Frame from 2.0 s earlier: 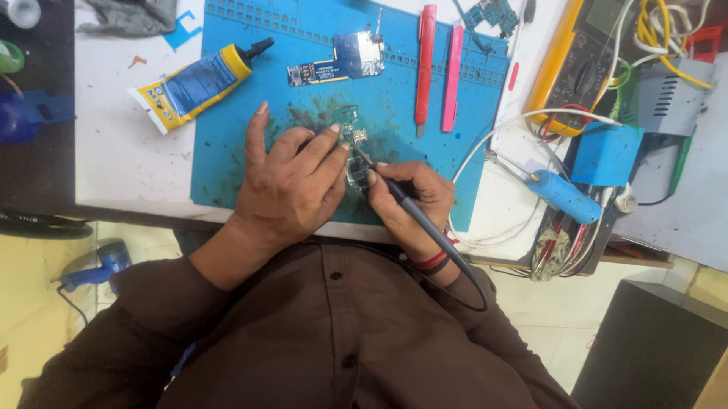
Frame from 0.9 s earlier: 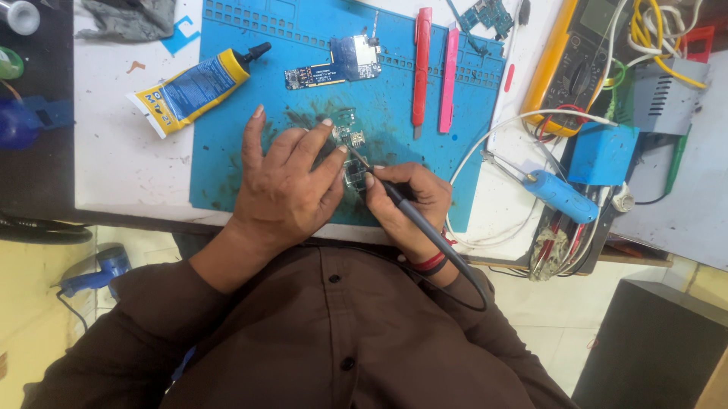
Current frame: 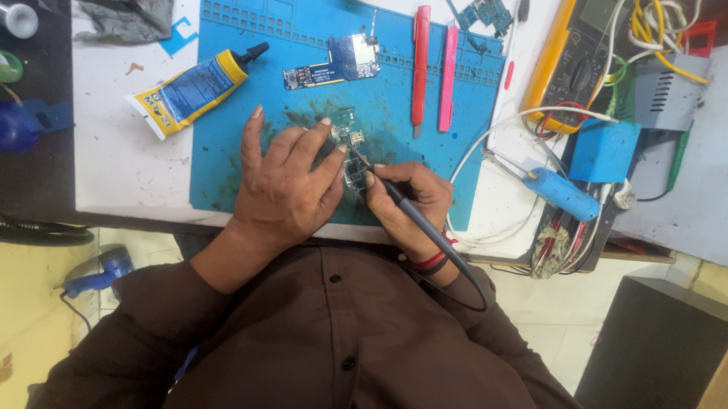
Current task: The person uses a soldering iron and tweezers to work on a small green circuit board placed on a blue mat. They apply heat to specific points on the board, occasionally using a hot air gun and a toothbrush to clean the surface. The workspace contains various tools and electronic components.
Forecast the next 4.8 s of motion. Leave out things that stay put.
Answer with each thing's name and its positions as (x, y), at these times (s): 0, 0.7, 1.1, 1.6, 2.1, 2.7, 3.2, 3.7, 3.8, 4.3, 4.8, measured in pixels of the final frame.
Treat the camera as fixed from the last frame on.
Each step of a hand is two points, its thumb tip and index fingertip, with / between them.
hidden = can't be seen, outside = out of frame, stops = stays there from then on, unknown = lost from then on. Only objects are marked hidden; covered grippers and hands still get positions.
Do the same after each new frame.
gray-handled soldering iron: (407, 207) (407, 207) (406, 208) (406, 208) (405, 205) (413, 207) (442, 200) (495, 206) (465, 210) (422, 217) (419, 215)
small green circuit board: (351, 148) (351, 149) (351, 149) (351, 149) (350, 146) (350, 148) (356, 155) (355, 149) (356, 133) (347, 143) (356, 136)
left hand: (342, 172)/(339, 149) (340, 173)/(339, 149) (339, 174)/(339, 149) (339, 174)/(338, 147) (337, 172)/(338, 145) (337, 173)/(337, 148) (335, 175)/(359, 125) (345, 165)/(332, 118) (343, 158)/(328, 111) (356, 192)/(345, 146) (354, 181)/(343, 139)
right hand: (371, 177)/(379, 171) (367, 176)/(376, 169) (368, 174)/(376, 170) (368, 176)/(375, 173) (367, 175)/(374, 169) (378, 173)/(387, 167) (411, 164)/(419, 162) (440, 187)/(441, 183) (446, 170)/(462, 169) (391, 186)/(400, 179) (384, 186)/(393, 180)

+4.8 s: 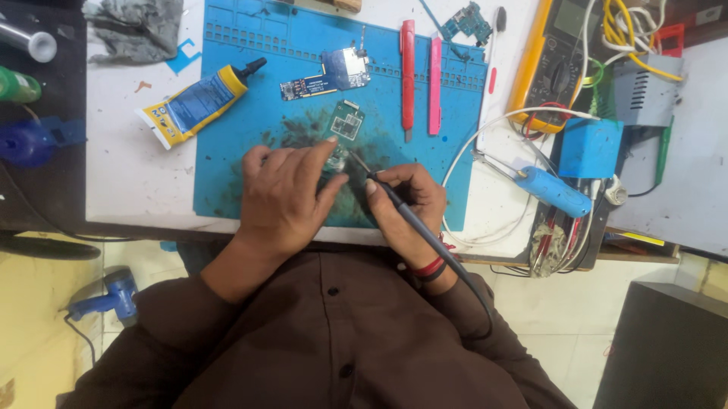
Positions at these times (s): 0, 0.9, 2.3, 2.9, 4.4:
left hand: (343, 180)/(330, 139) (336, 178)/(331, 159) stops

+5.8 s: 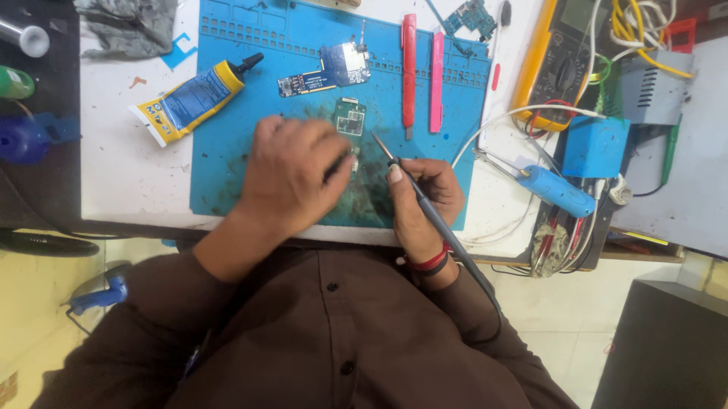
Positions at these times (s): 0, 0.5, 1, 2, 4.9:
small green circuit board: (348, 134) (352, 141) (352, 141) (348, 137) (352, 155)
red and white toothbrush: (496, 74) (496, 74) (496, 74) (496, 74) (512, 82)
right hand: (399, 171)/(406, 167) (399, 172)/(406, 165) (399, 168)/(408, 163) (391, 183)/(398, 178) (507, 79)/(539, 55)

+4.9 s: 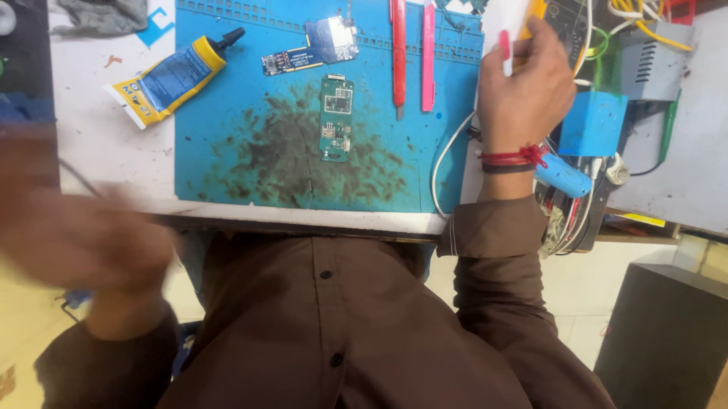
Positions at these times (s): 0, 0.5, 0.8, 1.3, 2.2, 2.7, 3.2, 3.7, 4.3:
red and white toothbrush: (505, 48) (404, 131) (401, 137) (399, 147) (471, 71) stops
black and yellow hot air gun: hidden hidden hidden hidden hidden hidden (320, 146) (208, 144) (232, 74)
metal tweezers: hidden hidden hidden hidden hidden hidden (557, 146) (557, 146) (535, 129)
left hand: (163, 182)/(84, 140) (345, 167)/(325, 93) (347, 167)/(330, 96) (344, 170)/(327, 100) (197, 213)/(117, 164) (201, 213)/(147, 169) (263, 253)/(241, 236) (147, 190)/(141, 136) (216, 5)/(217, 44)
right hand: (500, 43)/(533, 16) (410, 143)/(396, 119) (406, 153)/(379, 125) (398, 154)/(373, 131) (405, 133)/(414, 114) (347, 203)/(343, 196) (306, 163)/(281, 138) (361, 197)/(350, 187) (537, 137)/(548, 126)

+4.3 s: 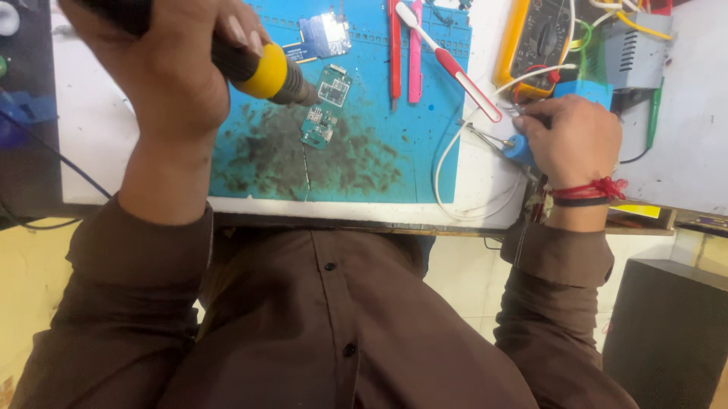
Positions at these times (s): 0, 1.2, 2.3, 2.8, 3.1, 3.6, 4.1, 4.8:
black and yellow hot air gun: (216, 51) (136, 126) (140, 130) (244, 21) (274, 13) (259, 25) (265, 34) (269, 40)
metal tweezers: (518, 111) hidden hidden (434, 108) (417, 150) (395, 132) (387, 135) (389, 135)
left hand: outside/(201, 22) (65, 79)/(79, 93) (94, 78)/(93, 90) outside outside outside/(263, 17) outside/(271, 26) outside/(276, 34)

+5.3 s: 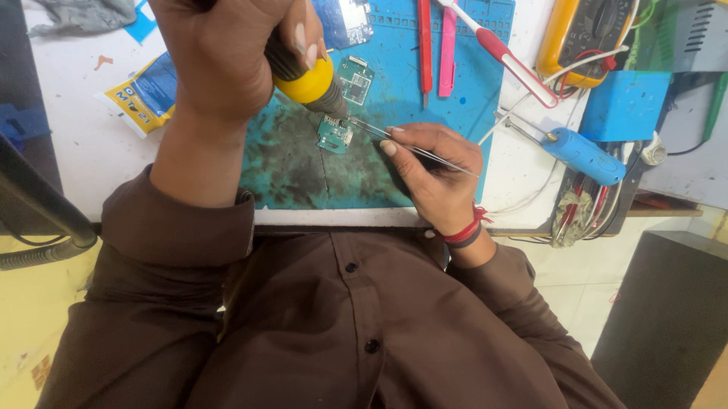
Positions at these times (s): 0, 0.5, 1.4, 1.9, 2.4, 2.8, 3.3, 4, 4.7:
black and yellow hot air gun: (279, 48) (280, 49) (267, 35) (259, 24) (264, 29) (264, 31) (266, 33) stops
left hand: outside/(289, 41) outside/(287, 40) outside/(286, 10) outside/(275, 0) outside outside outside/(285, 23) outside/(290, 27) outside/(290, 18)

